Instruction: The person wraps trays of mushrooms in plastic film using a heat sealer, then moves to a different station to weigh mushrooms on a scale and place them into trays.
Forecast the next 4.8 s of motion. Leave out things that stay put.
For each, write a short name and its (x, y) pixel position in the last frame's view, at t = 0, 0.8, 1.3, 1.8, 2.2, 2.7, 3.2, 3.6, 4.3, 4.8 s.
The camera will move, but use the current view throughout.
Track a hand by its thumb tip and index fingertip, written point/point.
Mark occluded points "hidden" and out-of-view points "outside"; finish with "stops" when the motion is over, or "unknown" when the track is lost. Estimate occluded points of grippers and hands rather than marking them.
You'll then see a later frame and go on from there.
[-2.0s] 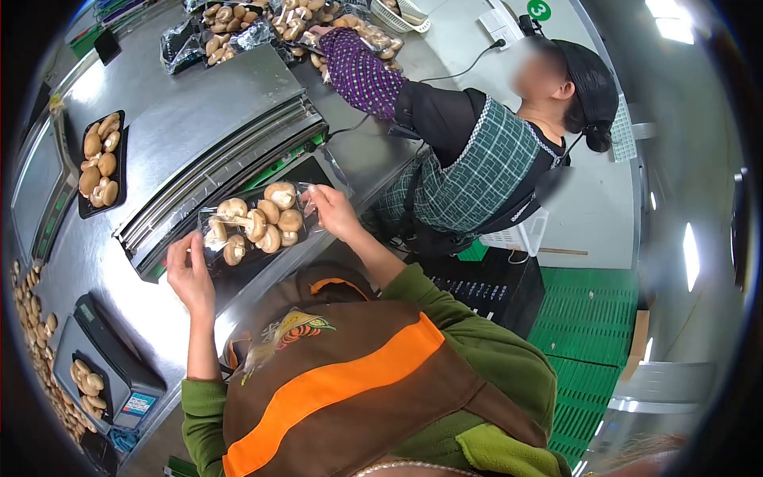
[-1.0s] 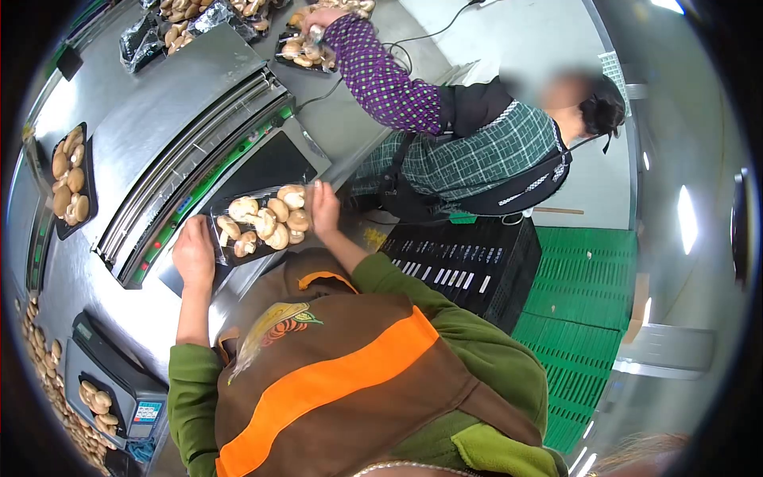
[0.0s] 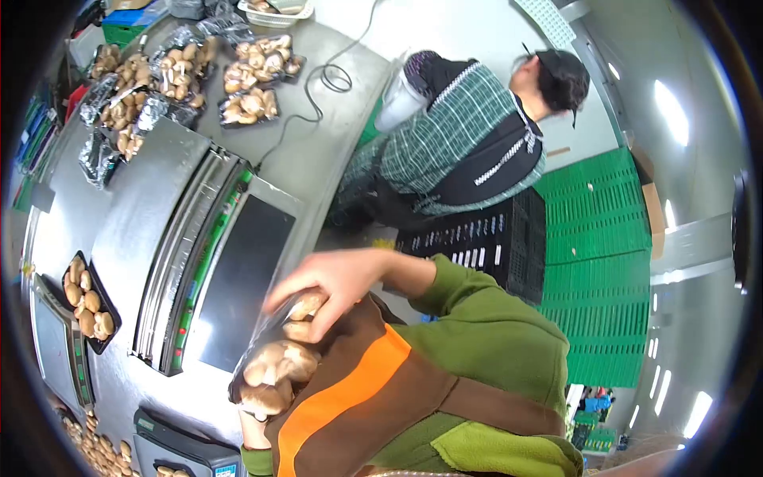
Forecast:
black tray of mushrooms: (281, 358) (293, 93) (293, 93) (293, 93) (293, 93) (293, 93) (293, 93) hidden hidden hidden
black tray of mushrooms: (88, 302) (96, 270) (131, 229) (128, 234) (128, 234) (128, 241) (120, 242) (197, 286) (269, 275) (336, 346)
clear plastic wrapping film: hidden hidden (178, 241) (164, 257) (73, 225) (124, 236) (127, 242) (197, 276) hidden hidden
left hand: (279, 355)/(287, 351) (98, 277)/(69, 271) (110, 258)/(78, 243) (138, 322)/(150, 341) (44, 311)/(45, 282) (86, 263)/(97, 260) (102, 295)/(117, 297) (167, 333)/(184, 345) (216, 280)/(222, 282) (310, 390)/(318, 366)
right hand: (310, 320)/(269, 294) (202, 179)/(199, 183) (207, 166)/(208, 165) (190, 188)/(201, 194) (110, 107)/(96, 121) (113, 172)/(129, 181) (150, 170)/(158, 183) (228, 218)/(239, 231) (298, 268)/(286, 261) (276, 300)/(270, 302)

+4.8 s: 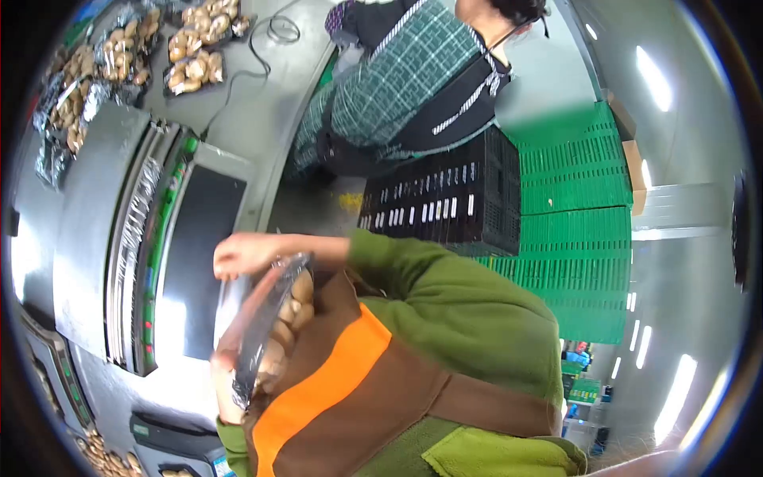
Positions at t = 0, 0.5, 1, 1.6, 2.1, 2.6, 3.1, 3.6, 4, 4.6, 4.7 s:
black tray of mushrooms: (274, 328) (187, 162) (139, 152) (139, 152) hidden hidden hidden hidden hidden hidden hidden
black tray of mushrooms: hidden hidden hidden hidden (60, 279) (79, 222) (89, 230) (89, 230) (89, 230) (97, 229) (96, 228)
clear plastic wrapping film: hidden hidden hidden hidden hidden hidden (120, 255) (116, 268) (45, 224) (89, 236) (90, 237)
left hand: (257, 378)/(262, 350) (194, 280)/(212, 270) outside/(169, 476) outside (58, 327)/(44, 349) (75, 255)/(43, 226) (93, 337)/(102, 350) (101, 334)/(114, 351) (28, 288)/(31, 268) (70, 292)/(85, 296) (75, 293)/(91, 298)
right hand: (225, 277)/(221, 279) (238, 125)/(235, 129) (107, 264)/(107, 266) (177, 475)/(179, 470) (117, 362)/(119, 361) (152, 249)/(154, 253) (150, 163)/(157, 150) (128, 169)/(141, 171) (49, 129)/(47, 146) (91, 167)/(107, 178) (94, 167)/(106, 177)

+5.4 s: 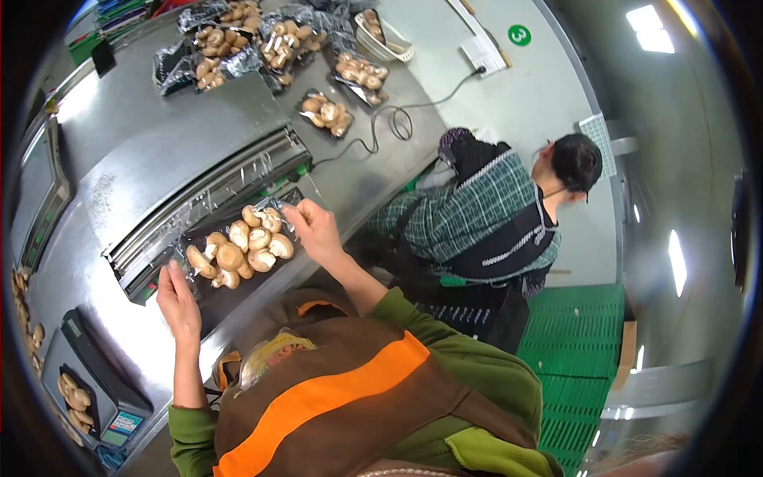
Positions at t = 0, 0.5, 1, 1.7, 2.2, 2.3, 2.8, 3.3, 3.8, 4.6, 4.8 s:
black tray of mushrooms: (238, 248) (276, 262) (315, 353) (292, 274) (328, 115) stops
black tray of mushrooms: (78, 401) (78, 401) (78, 401) (78, 401) (78, 401) (78, 401) (77, 395) (68, 387) (52, 337) (192, 154) (188, 151)
clear plastic wrapping film: (234, 238) hidden hidden hidden hidden hidden hidden hidden hidden (235, 187) (225, 191)
left hand: (174, 263)/(184, 280) (241, 240)/(238, 245) (297, 386)/(332, 322) (266, 307)/(288, 310) (144, 323)/(140, 316) (98, 356)/(87, 354) unknown
right hand: (291, 207)/(297, 222) (316, 248)/(305, 247) (294, 364)/(279, 364) (311, 284)/(294, 269) (343, 148)/(328, 148) (323, 159)/(313, 161) (276, 182)/(270, 184) (262, 199)/(255, 201) (280, 192)/(273, 191) (314, 178)/(308, 180) (293, 146)/(293, 145)

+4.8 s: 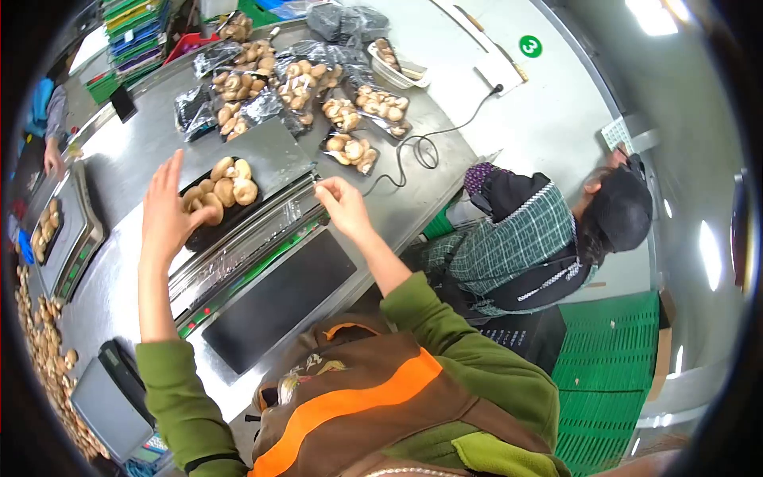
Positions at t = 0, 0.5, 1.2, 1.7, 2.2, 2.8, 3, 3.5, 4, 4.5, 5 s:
black tray of mushrooms: (218, 199) (214, 196) (214, 196) (219, 207) (244, 234) (300, 306) (301, 302) (289, 385) (309, 293) (434, 150) (434, 150)
black tray of mushrooms: (46, 230) (46, 230) (46, 230) (46, 230) (46, 230) (46, 230) (46, 230) (46, 230) (46, 230) (130, 226) (217, 203)
clear plastic wrapping film: (256, 236) (236, 240) (211, 189) (218, 207) (241, 239) (301, 309) hidden hidden hidden (248, 238) (251, 234)
left hand: (206, 217)/(179, 161) (180, 279)/(182, 291) (166, 188)/(168, 190) (170, 231)/(176, 242) (169, 259)/(184, 271) (239, 304)/(239, 315) (259, 293)/(255, 298) (303, 351)/(310, 346) (315, 321)/(322, 319) (133, 218)/(95, 211) (208, 215)/(188, 160)
right hand: (319, 191)/(318, 189) (282, 198)/(288, 207) (229, 127)/(227, 148) (254, 160)/(251, 171) (298, 190)/(292, 205) (368, 275)/(366, 287) (358, 280)/(351, 288) (321, 340)/(313, 345) (376, 271)/(363, 271) (360, 207)/(351, 207) (309, 188)/(305, 189)

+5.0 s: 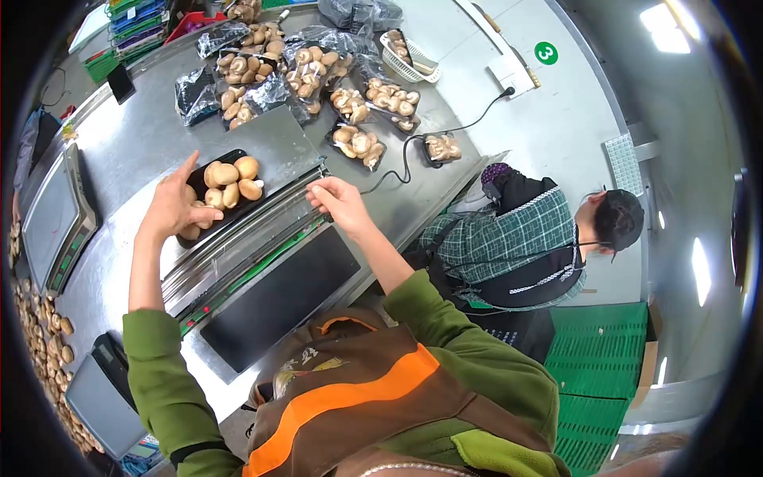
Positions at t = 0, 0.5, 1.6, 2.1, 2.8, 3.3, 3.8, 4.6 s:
black tray of mushrooms: (219, 196) (216, 195) (219, 194) (232, 205) (297, 298) (292, 348) (292, 346) (402, 136)
black tray of mushrooms: hidden (41, 223) (41, 223) (41, 223) (41, 223) (41, 223) (41, 223) (147, 185)
clear plastic wrapping film: (256, 233) (239, 244) (210, 197) (230, 217) (301, 301) hidden hidden (250, 233)
left hand: (212, 213)/(190, 153) (187, 277)/(182, 291) (155, 200)/(162, 199) (157, 242)/(167, 246) (237, 306)/(233, 317) (270, 314)/(283, 313) (349, 334)/(359, 339) (161, 197)/(127, 171)
right hand: (320, 186)/(315, 186) (284, 205)/(297, 206) (238, 141)/(248, 157) (301, 166)/(291, 178) (365, 269)/(367, 279) (369, 335)/(349, 337) (384, 334)/(367, 310) (335, 196)/(327, 196)

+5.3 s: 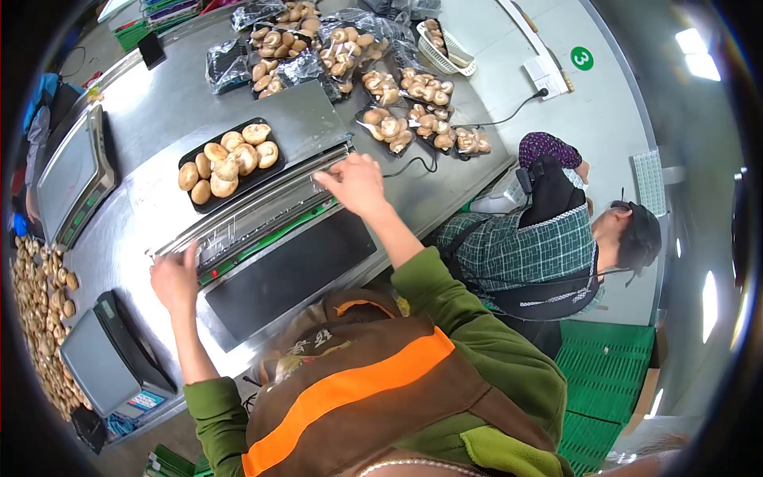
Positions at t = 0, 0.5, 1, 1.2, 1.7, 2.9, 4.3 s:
black tray of mushrooms: (228, 163) (228, 163) (225, 167) (222, 168) (248, 203) (338, 365) hidden
clear plastic wrapping film: (254, 219) (236, 205) (221, 164) (226, 169) (250, 206) hidden hidden
left hand: (190, 239)/(179, 257) (136, 241)/(141, 263) (169, 163)/(177, 167) (165, 171)/(176, 181) (179, 228)/(194, 242) (302, 341)/(301, 334) (292, 337)/(283, 328)
right hand: (324, 173)/(337, 170) (332, 131)/(340, 147) (255, 99)/(251, 110) (260, 110)/(265, 124) (313, 158)/(309, 176) (354, 332)/(333, 335) (290, 277)/(282, 277)

